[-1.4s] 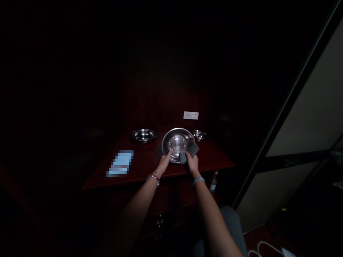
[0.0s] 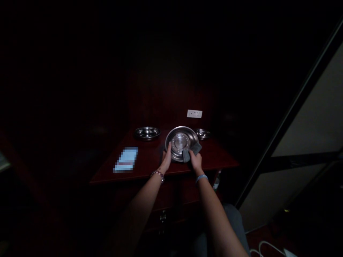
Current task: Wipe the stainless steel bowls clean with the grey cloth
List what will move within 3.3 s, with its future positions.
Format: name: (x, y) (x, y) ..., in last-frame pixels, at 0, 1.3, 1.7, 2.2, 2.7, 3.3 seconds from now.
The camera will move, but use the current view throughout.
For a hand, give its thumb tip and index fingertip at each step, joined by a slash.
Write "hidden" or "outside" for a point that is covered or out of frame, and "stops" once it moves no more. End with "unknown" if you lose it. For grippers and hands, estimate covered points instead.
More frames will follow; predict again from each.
left hand: (170, 144)/(171, 145) (171, 144)/(171, 144) (176, 146)/(174, 142) (179, 149)/(178, 145) (174, 147)/(174, 147) (172, 147)/(173, 146)

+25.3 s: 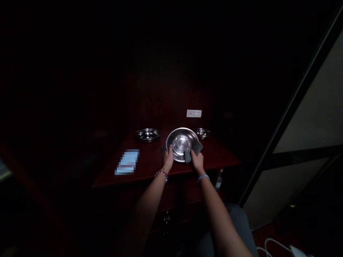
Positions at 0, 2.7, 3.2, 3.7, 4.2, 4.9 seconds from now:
grey cloth: (194, 151) (191, 144) (194, 152) (192, 153) (188, 157) (185, 146)
right hand: (192, 150)/(190, 153) (188, 153)/(188, 148) (181, 160)/(179, 154) (184, 161)/(181, 155) (180, 165)/(176, 158) (177, 157)/(174, 149)

